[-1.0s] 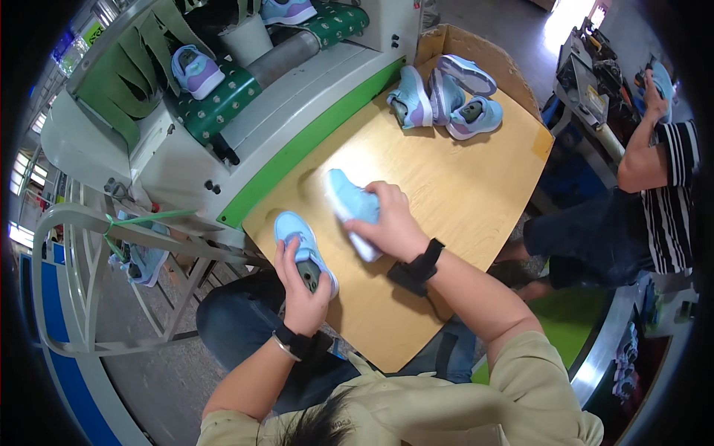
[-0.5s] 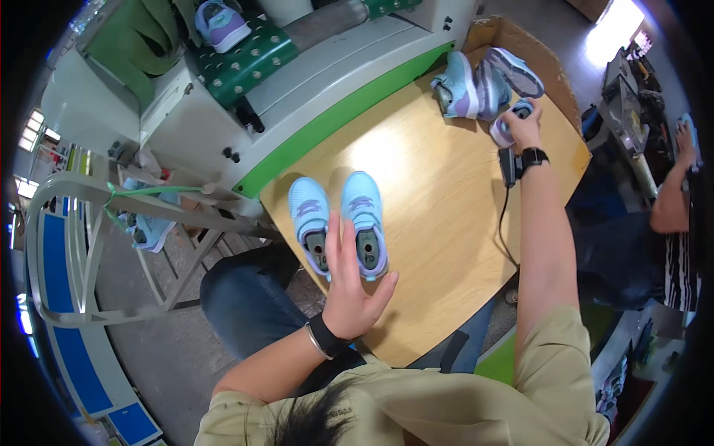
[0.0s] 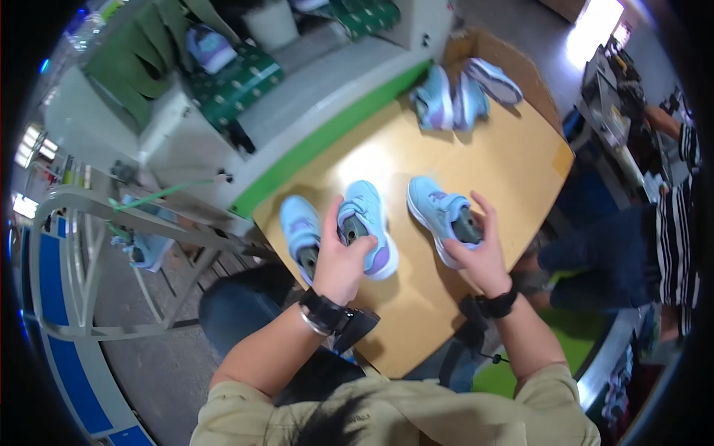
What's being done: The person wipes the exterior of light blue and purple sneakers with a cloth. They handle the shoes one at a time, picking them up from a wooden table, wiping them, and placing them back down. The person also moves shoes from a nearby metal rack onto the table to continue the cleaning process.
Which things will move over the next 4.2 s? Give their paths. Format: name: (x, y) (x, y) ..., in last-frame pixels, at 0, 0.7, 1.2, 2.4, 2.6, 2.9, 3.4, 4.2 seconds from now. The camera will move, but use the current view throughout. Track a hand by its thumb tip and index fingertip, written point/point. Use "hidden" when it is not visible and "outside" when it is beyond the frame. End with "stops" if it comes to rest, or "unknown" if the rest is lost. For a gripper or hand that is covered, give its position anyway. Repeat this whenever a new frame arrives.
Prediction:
light blue and purple sneaker: (366, 229) (220, 61) (220, 61) (220, 61) (220, 61) (220, 61) (220, 61) hidden
light blue and purple sneaker: (444, 217) outside outside hidden hidden hidden hidden hidden
light blue and purple sneaker: (433, 98) (433, 98) (433, 98) (436, 108) (378, 191) (385, 196) (380, 191) (224, 61)
light blue and purple sneaker: (470, 100) (470, 100) (470, 100) (470, 100) (470, 100) (479, 106) (479, 223) outside
left hand: (371, 238)/(350, 199) (268, 134)/(225, 88) (333, 274)/(300, 235) (379, 290)/(338, 241) (394, 257)/(355, 205) (400, 257)/(359, 204) (410, 211)/(367, 183) (233, 49)/(200, 57)
right hand: (447, 243)/(472, 198) (367, 162)/(355, 134) (464, 91)/(486, 83) (432, 134)/(446, 102) (404, 188)/(414, 151) (467, 124)/(493, 112) (505, 226)/(507, 207) (347, 10)/outside

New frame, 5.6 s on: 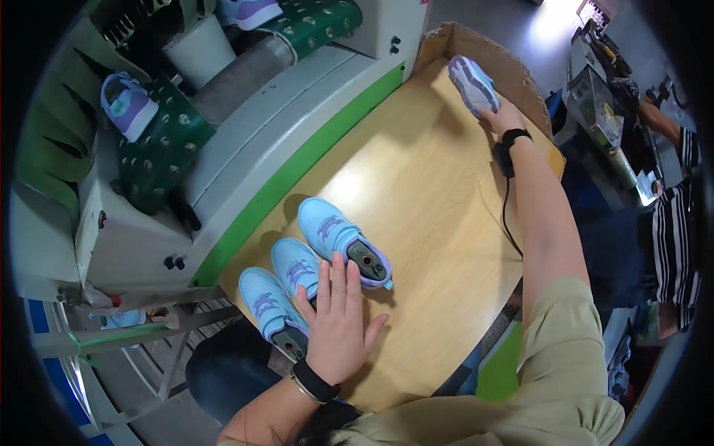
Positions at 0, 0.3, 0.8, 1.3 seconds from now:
light blue and purple sneaker: (474, 86) (468, 172) (454, 269) (385, 248)
light blue and purple sneaker: (344, 242) (344, 242) (321, 220) (332, 254)
left hand: (381, 320)/(346, 266) (377, 312)/(339, 257) (377, 271)/(373, 255) (407, 316)/(376, 257)
right hand: (481, 113)/(493, 102) (510, 194)/(505, 172) (430, 287)/(469, 245) (383, 171)/(386, 111)

